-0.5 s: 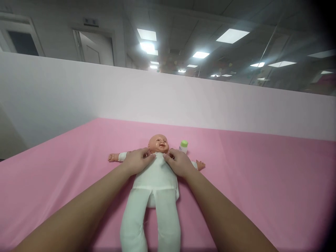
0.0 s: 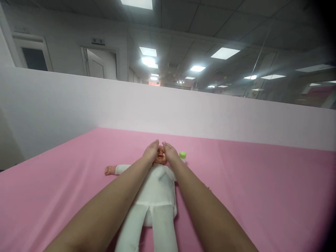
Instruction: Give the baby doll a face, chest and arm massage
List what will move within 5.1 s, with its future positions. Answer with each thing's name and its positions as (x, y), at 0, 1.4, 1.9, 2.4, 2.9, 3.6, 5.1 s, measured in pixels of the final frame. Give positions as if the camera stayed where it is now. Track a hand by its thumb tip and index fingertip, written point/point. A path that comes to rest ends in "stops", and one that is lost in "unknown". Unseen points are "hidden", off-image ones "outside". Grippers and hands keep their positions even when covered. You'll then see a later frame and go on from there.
right hand: (164, 143)/(160, 144) (165, 151)/(166, 146) (163, 149)/(166, 146) (167, 147)/(167, 144) (163, 148)/(166, 145) (166, 150)/(166, 145) (163, 151)/(166, 148)

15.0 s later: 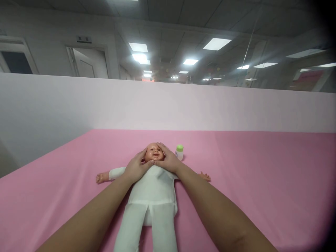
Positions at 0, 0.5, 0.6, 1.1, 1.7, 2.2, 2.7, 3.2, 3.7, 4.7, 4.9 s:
left hand: (154, 159)/(148, 147) (153, 161)/(150, 155) (153, 161)/(150, 155) (153, 159)/(149, 156) (149, 155)/(149, 157) (154, 158)/(149, 158) (147, 154)/(149, 154) (156, 159)/(150, 152) (147, 153)/(151, 152) (150, 155)/(146, 150) (148, 154)/(148, 150)
right hand: (153, 163)/(157, 144) (155, 161)/(159, 148) (156, 160)/(159, 148) (155, 161)/(160, 146) (160, 153)/(160, 146) (156, 158)/(160, 148) (161, 156)/(163, 148) (157, 160)/(164, 149) (165, 153)/(164, 149) stops

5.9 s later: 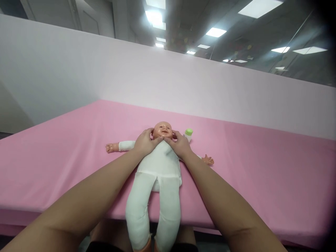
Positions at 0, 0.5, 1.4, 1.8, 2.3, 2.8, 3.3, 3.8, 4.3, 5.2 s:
left hand: (163, 136)/(155, 130) (163, 136)/(156, 132) (162, 136)/(156, 131) (155, 131)/(156, 130) (162, 137)/(156, 127) (157, 133)/(154, 129) (153, 129)/(152, 125) unknown
right hand: (165, 138)/(170, 131) (166, 137)/(170, 130) (165, 137)/(169, 133) (172, 133)/(168, 132) (164, 138)/(169, 132) (168, 135)/(169, 132) (184, 131)/(186, 124) (185, 136)/(186, 126) (184, 136)/(183, 128) (143, 156)/(148, 133)

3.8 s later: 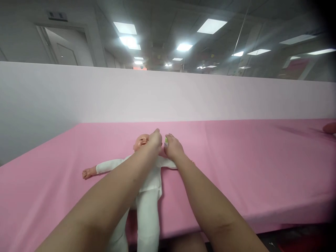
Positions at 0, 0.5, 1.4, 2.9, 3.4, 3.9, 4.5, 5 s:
right hand: (166, 146)/(166, 136) (166, 146)/(164, 138) (119, 177)/(124, 153) (116, 189)/(117, 156) (118, 189)/(121, 158) (120, 184)/(124, 154) (118, 194)/(116, 164) (127, 176)/(131, 151)

